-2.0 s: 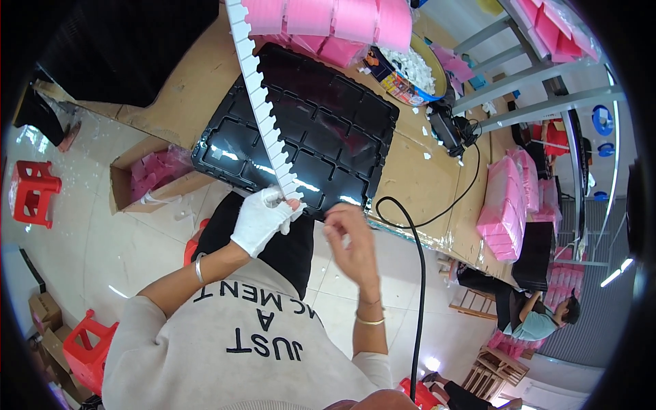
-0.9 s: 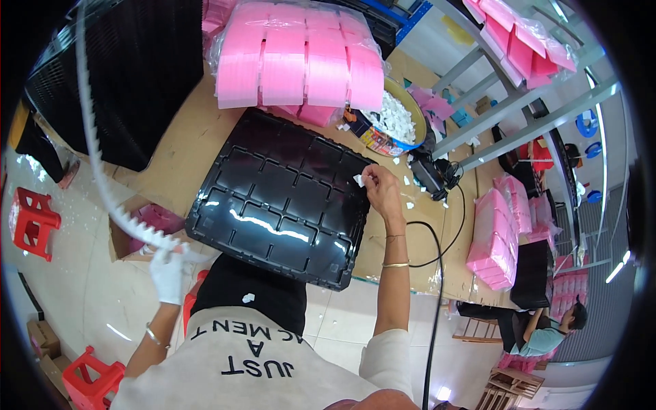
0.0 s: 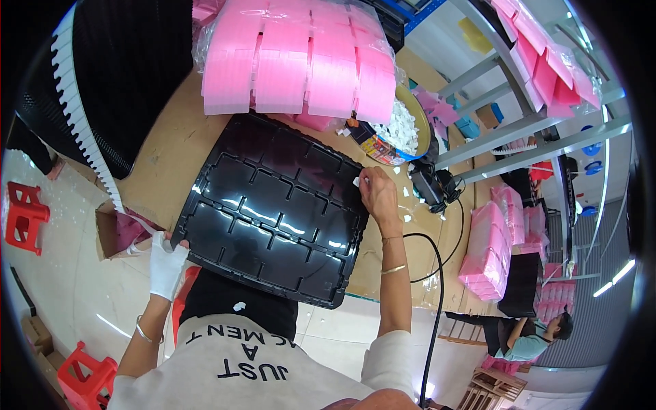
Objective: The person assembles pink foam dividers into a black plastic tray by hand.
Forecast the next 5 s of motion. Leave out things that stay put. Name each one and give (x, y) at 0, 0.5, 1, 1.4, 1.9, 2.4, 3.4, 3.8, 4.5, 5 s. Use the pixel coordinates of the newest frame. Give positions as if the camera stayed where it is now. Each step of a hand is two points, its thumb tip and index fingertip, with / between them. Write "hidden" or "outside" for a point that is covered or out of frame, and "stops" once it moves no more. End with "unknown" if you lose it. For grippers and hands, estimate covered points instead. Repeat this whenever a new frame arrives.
white notched sticker strip: (82, 133) (90, 107) stops
pink foam divider sheet: hidden hidden (294, 56) (297, 49) (292, 51) (282, 136) (279, 207) (278, 207) (278, 206) (283, 205)
small white sticker tab: (357, 181) (394, 148) hidden hidden hidden hidden hidden hidden hidden hidden
left hand: (184, 244)/(173, 238) (174, 214)/(167, 205) (204, 106)/(206, 107) (209, 93)/(206, 86) (191, 82)/(194, 54) (179, 191)/(192, 177) (192, 229)/(203, 232) (262, 180)/(258, 150) (249, 126)/(227, 115) (211, 193)/(189, 153)
right hand: (362, 180)/(362, 177) (400, 143)/(400, 138) (397, 120)/(393, 122) (387, 117)/(394, 114) (396, 112)/(402, 112) (357, 234)/(359, 230) (340, 287)/(343, 278) (327, 201)/(350, 182) (358, 175)/(375, 169) (336, 255)/(366, 240)

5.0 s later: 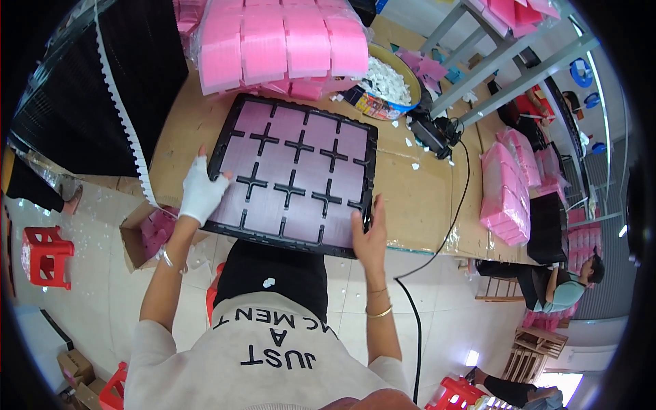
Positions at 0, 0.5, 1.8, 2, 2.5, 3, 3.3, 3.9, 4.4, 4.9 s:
white notched sticker strip: (120, 108) (120, 108) (120, 108) (120, 108) (107, 96) (100, 101) (92, 125) (141, 161) (167, 162) (153, 154)
black plastic tray: (294, 171) (292, 179) (64, 44) (68, 39) (64, 44) (68, 42) hidden hidden hidden hidden
left hand: (227, 174)/(201, 144) (218, 205)/(215, 168) unknown
right hand: (352, 210)/(380, 193) (357, 236)/(365, 202) (218, 73)/(205, 65) (177, 38)/(172, 24) (128, 140)/(130, 134) (139, 189)/(137, 189) (149, 201)/(146, 198) (159, 213)/(155, 230) (209, 202)/(199, 198) (227, 248)/(229, 245)

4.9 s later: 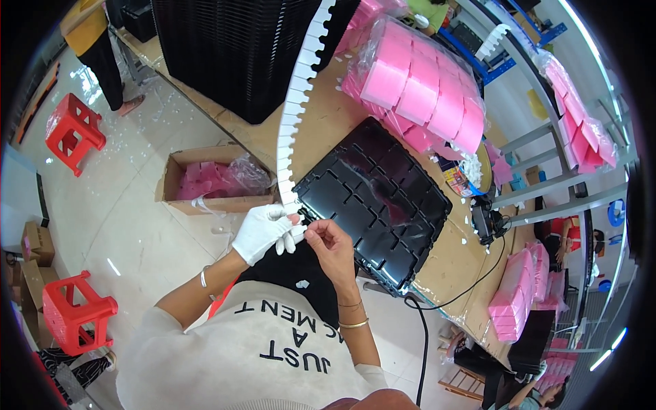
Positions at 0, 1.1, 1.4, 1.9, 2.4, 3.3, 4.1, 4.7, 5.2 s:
white notched sticker strip: (291, 113) (360, 114) (385, 106) (307, 95) (317, 111) (303, 122) (321, 117) (358, 178) (311, 169)
small white sticker tab: hidden hidden hidden hidden (312, 217) (315, 202) (310, 238) hidden hidden
small white sticker tab: hidden hidden hidden hidden hidden hidden hidden (338, 266) (390, 276)
left hand: (297, 216)/(298, 223) (263, 212)/(261, 218) (294, 209)/(290, 214) (301, 202)/(301, 207) (298, 200)/(297, 213) (281, 215)/(281, 222) (300, 219)/(301, 218) (334, 261)/(334, 261) (317, 243)/(315, 244)
right hand: (307, 231)/(307, 230) (380, 139)/(383, 136) (377, 146)/(383, 137) (380, 141)/(379, 140) (316, 214)/(317, 210) (324, 197)/(327, 196) (319, 233)/(322, 230) (345, 263)/(348, 260) (397, 274)/(399, 274)

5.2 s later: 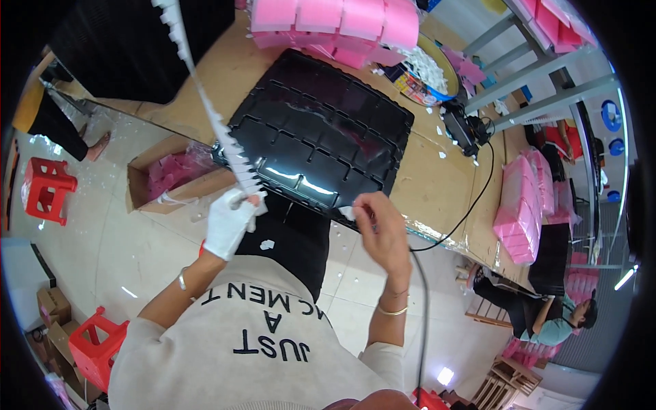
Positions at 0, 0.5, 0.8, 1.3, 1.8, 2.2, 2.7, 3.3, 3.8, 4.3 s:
white notched sticker strip: (215, 121) (242, 122) (258, 117) (249, 123) (265, 117) (179, 79) (126, 43) stops
pink foam divider sheet: hidden hidden hidden hidden hidden hidden (335, 60) (325, 63) (327, 66) (325, 72)
small white sticker tab: (347, 212) (359, 209) (357, 209) (312, 242) hidden hidden hidden hidden hidden hidden
small white sticker tab: hidden hidden hidden hidden (306, 223) (338, 169) (398, 125) hidden hidden hidden
left hand: (257, 196)/(258, 198) (272, 210)/(270, 210) (289, 203)/(289, 203) (296, 209)/(296, 208) (300, 219)/(298, 216) (235, 153)/(235, 146) (141, 133)/(133, 129) (270, 66)/(260, 52) (270, 69)/(272, 69) (254, 90)/(256, 91)
right hand: (355, 209)/(358, 208) (367, 203)/(370, 202) (365, 203)/(368, 202) (314, 244)/(317, 238) (311, 219)/(315, 214) (349, 165)/(352, 161) (405, 121)/(404, 120) (397, 124)/(398, 122) (435, 75)/(442, 67) (387, 106)/(393, 104)

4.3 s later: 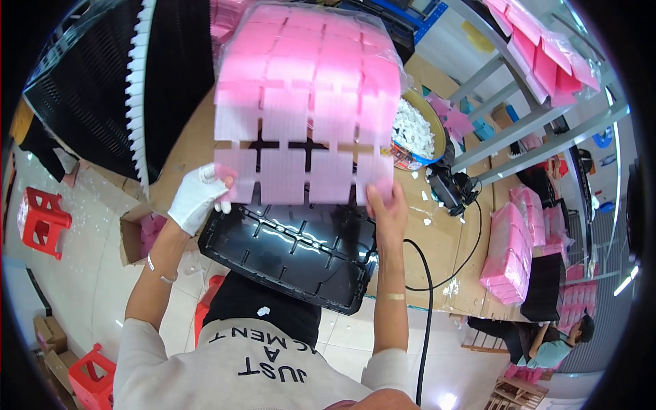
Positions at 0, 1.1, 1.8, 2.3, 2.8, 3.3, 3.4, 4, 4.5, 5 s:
black plastic tray: (297, 231) (297, 231) (297, 231) (302, 215) (308, 215) (304, 217) (305, 214) (302, 225) outside hidden
pink foam divider sheet: (304, 149) (308, 213) (306, 211) (301, 217) (308, 215) (304, 217) (305, 214) (302, 222) hidden hidden
left hand: (232, 179)/(235, 177) (226, 225)/(229, 207) (291, 177)/(287, 151) (275, 144)/(258, 120) (254, 237)/(255, 189) (231, 260)/(229, 241) (226, 259)/(229, 237) (233, 263)/(238, 241) (74, 178)/(58, 167) unknown
right hand: (368, 187)/(375, 181) (342, 286)/(352, 271) (354, 200)/(374, 184) (385, 189)/(399, 181) (333, 287)/(356, 254) (333, 301)/(337, 290) (335, 300)/(339, 287) (338, 312)/(340, 298) (275, 309)/(299, 276) (282, 289)/(262, 263)

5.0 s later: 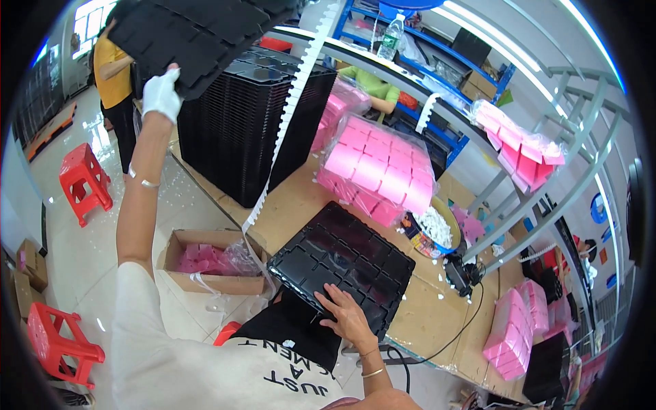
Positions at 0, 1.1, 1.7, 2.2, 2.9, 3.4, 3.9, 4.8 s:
white notched sticker strip: (290, 108) (290, 108) (281, 168) (289, 182) (319, 187) (300, 192) (341, 203) (325, 185)
black plastic tray: (200, 31) (280, 70) hidden hidden hidden hidden hidden hidden
small white sticker tab: hidden hidden hidden (287, 254) (337, 210) stops
left hand: (191, 66)/(192, 74) (259, 70)/(259, 69) (254, 222)/(255, 213) (282, 249)/(280, 250) (259, 266)/(254, 269) (280, 262)/(274, 268) (280, 261)/(274, 267) (285, 257)/(278, 265)
right hand: (326, 322)/(322, 293) (321, 309)/(321, 281) (313, 281)/(312, 269) (291, 249)/(291, 249) (343, 207)/(343, 206) (341, 206)/(342, 205) (324, 220)/(325, 218) (346, 210)/(346, 207)

